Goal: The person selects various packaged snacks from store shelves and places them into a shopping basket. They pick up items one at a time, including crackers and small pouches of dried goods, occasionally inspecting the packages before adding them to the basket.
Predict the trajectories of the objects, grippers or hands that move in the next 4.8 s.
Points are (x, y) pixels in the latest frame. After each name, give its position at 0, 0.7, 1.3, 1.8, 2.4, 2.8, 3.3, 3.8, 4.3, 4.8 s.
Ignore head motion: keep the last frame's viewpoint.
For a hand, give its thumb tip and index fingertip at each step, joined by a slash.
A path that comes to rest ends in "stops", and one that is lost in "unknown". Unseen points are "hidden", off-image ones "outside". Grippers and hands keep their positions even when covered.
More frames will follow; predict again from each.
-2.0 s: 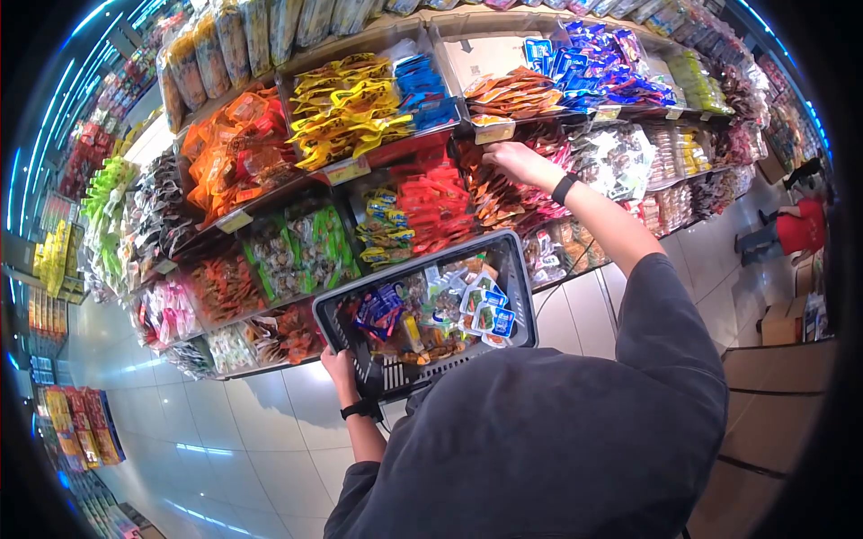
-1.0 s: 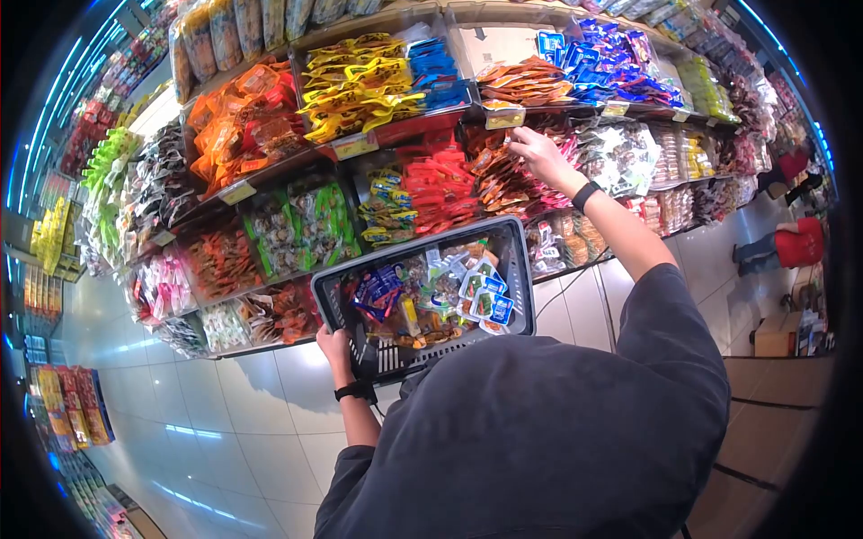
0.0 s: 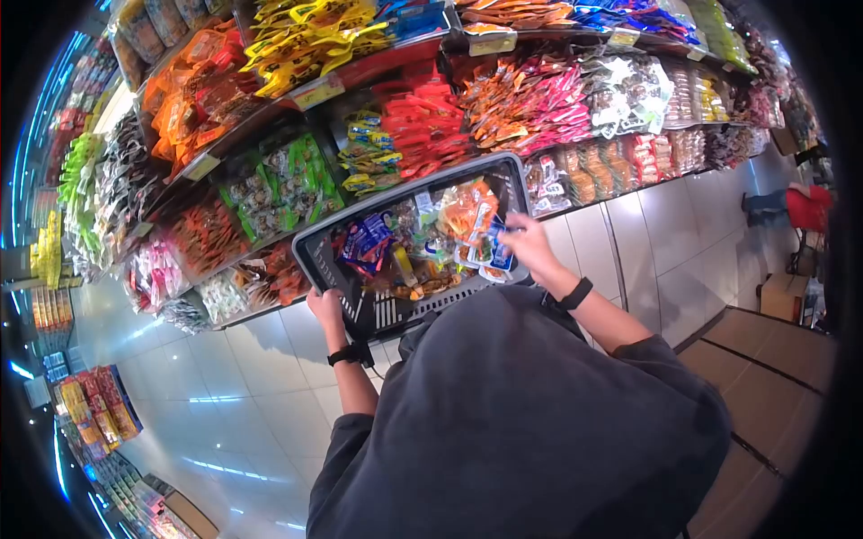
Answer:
orange snack packets: (468, 212) (485, 243) stops
pink snack packets: hidden hidden hidden hidden (568, 78) (568, 79) (574, 84) (560, 135) (484, 223) (484, 223)
right hand: (500, 237)/(503, 218) (596, 148)/(599, 137) (585, 97)/(576, 78) (572, 81)/(578, 80) (561, 85)/(578, 84) (564, 82)/(577, 85) (582, 85)/(589, 92) (604, 143)/(593, 134) (558, 157)/(560, 152) (568, 71)/(583, 78)

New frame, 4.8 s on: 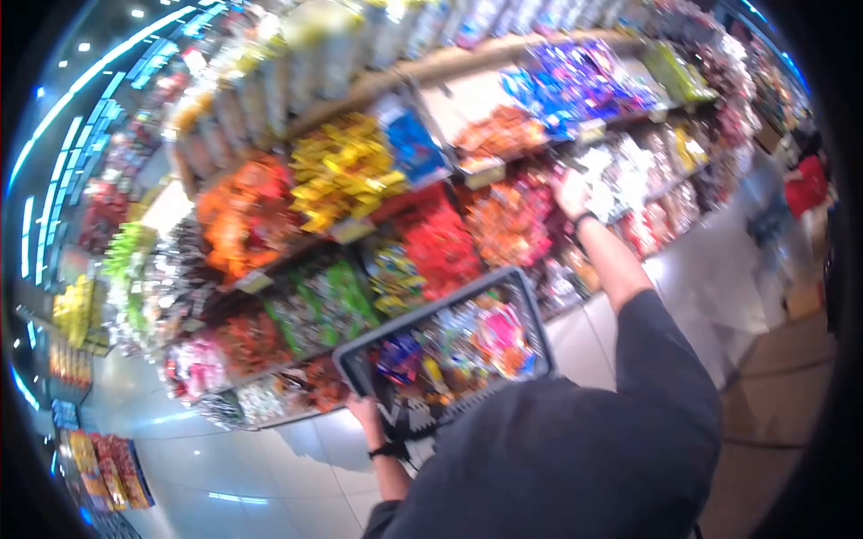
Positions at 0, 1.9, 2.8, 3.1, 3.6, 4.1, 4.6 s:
gray shopping basket: (442, 350) (459, 351) (458, 350) (460, 350) (440, 349) (450, 352) (450, 352)
left hand: (373, 399)/(368, 391) (389, 382)/(388, 380) (388, 384)/(387, 378) (381, 389)/(380, 381) (371, 397)/(370, 389) stops
right hand: (551, 178)/(565, 180) (531, 335)/(539, 314) (530, 340)/(538, 311) (528, 340)/(539, 316) (530, 336)/(540, 314) (547, 311)/(555, 303) (549, 289)/(551, 275)

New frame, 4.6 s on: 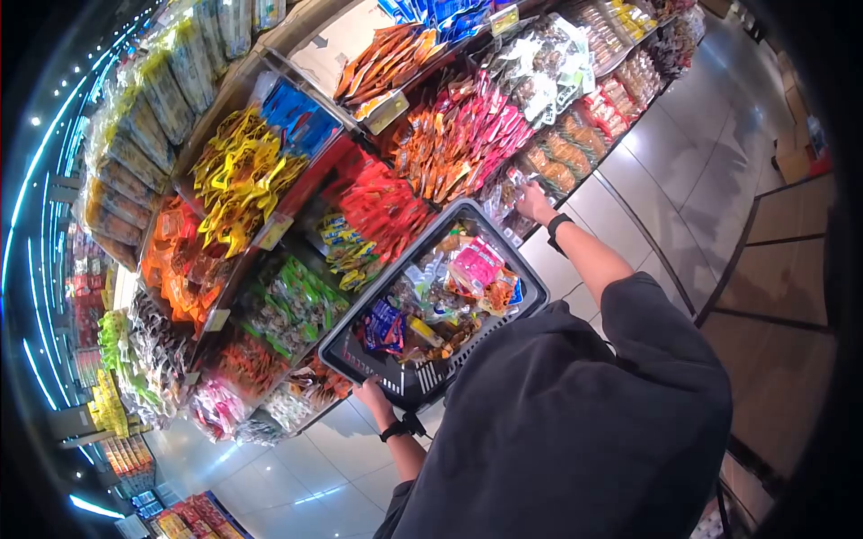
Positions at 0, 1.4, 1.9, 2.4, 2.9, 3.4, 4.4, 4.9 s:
clear peanut pouch with white label: (514, 190) (521, 192) (537, 187) (456, 270) (466, 274) (466, 274) hidden hidden
clear peanut pouch with white label: hidden hidden hidden hidden (518, 191) (512, 191) (461, 266) (461, 266)
right hand: (518, 204)/(515, 188) (540, 202)/(534, 197) (582, 195)/(563, 193) (485, 273)/(476, 257) (520, 198)/(523, 182) (517, 188)/(513, 174) (502, 319)/(480, 292) (517, 201)/(510, 195)

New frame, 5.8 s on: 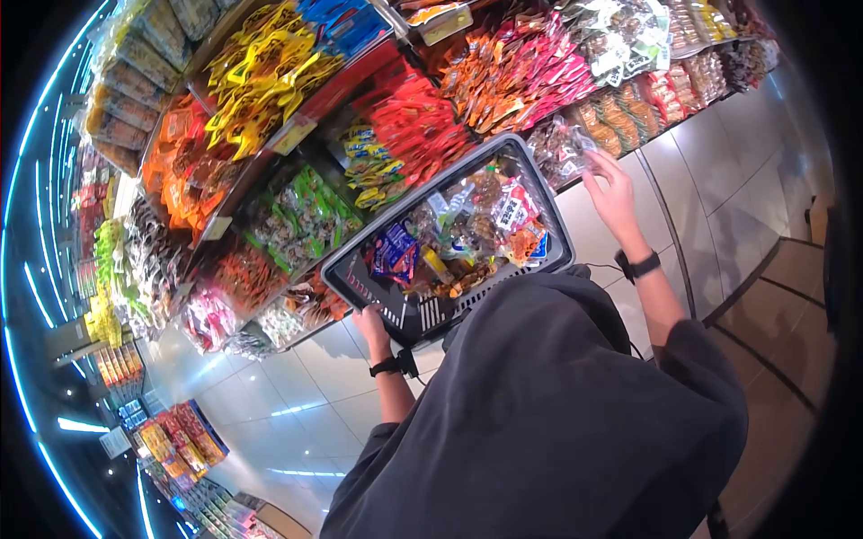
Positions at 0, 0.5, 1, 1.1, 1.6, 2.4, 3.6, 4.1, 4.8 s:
gray shopping basket: (448, 239) (441, 238) (444, 243) (445, 245) (439, 289) (395, 383) (367, 306) (376, 293) (368, 293)
clear peanut pouch with white label: (568, 150) (465, 221) (366, 297) stops
left hand: (376, 305)/(373, 302) (376, 305)/(372, 301) (369, 299)/(368, 295) (367, 298)/(367, 295) (358, 361)/(351, 352) (350, 424)/(347, 420) (307, 325)/(304, 322) (312, 320)/(310, 318) (306, 343)/(301, 337)
right hand: (586, 177)/(588, 155) (521, 259)/(514, 247) (531, 197)/(541, 185) (529, 189)/(537, 184) (507, 227)/(521, 229) (442, 329)/(457, 323) (408, 270)/(430, 273) (405, 277)/(429, 257) (273, 47)/(255, 29)

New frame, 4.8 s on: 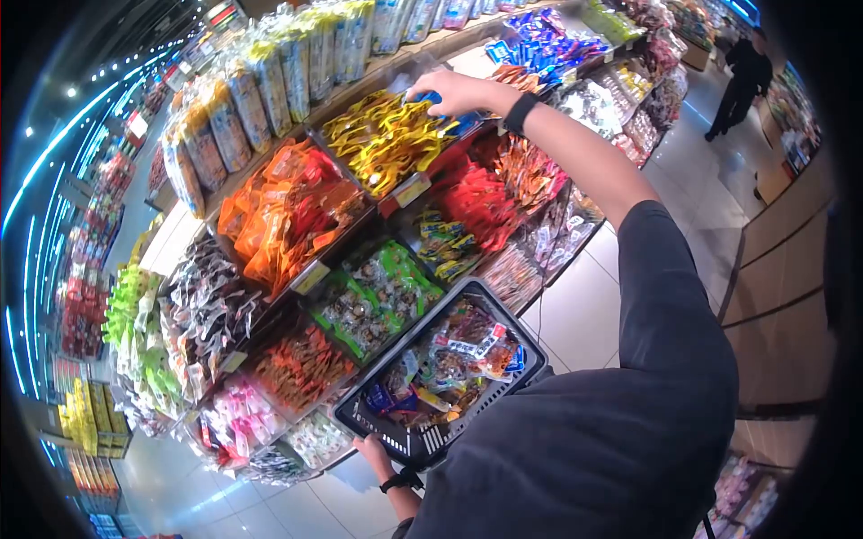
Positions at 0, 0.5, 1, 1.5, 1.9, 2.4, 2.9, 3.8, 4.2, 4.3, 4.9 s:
yellow snack packets: (413, 110) (400, 91) (388, 124) (384, 128) (385, 128) (378, 133) (442, 157) (439, 397) stops
right hand: (427, 109)/(413, 92) (407, 90)/(403, 73) (407, 120)/(366, 134) (395, 147)/(377, 133) (397, 148)/(377, 133) (382, 141)/(372, 133) (436, 133)/(421, 119) (463, 206)/(459, 202) (450, 90)/(447, 84) (438, 85)/(434, 77) (424, 87)/(416, 76)

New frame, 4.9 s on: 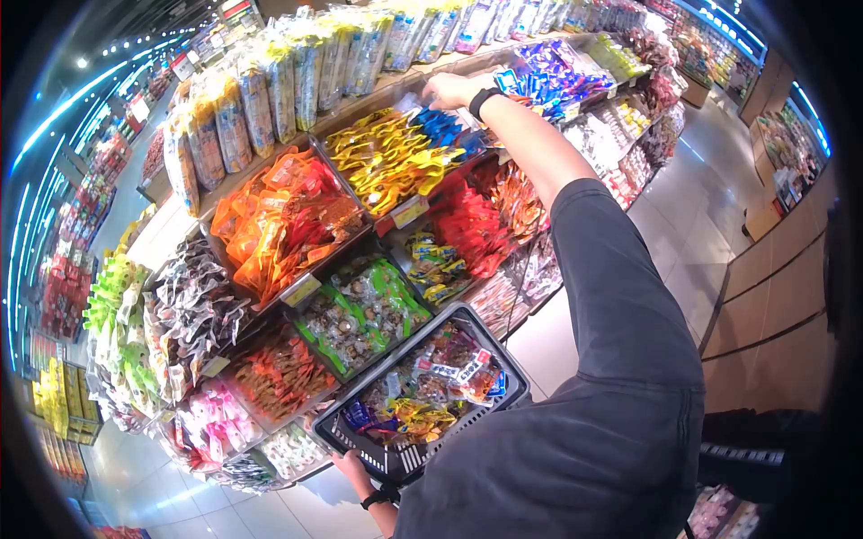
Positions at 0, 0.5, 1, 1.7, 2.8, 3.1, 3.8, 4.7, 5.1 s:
blue snack packet: hidden hidden (428, 114) (427, 111) (495, 172) (465, 374) (384, 435) stops
right hand: (432, 109)/(424, 97) (414, 96)/(416, 93) (430, 102)/(426, 102) (432, 113)/(421, 102) (524, 178)/(512, 176) (473, 367)/(478, 372) (435, 406)/(423, 400) (480, 243)/(470, 231) (473, 241)/(466, 232)

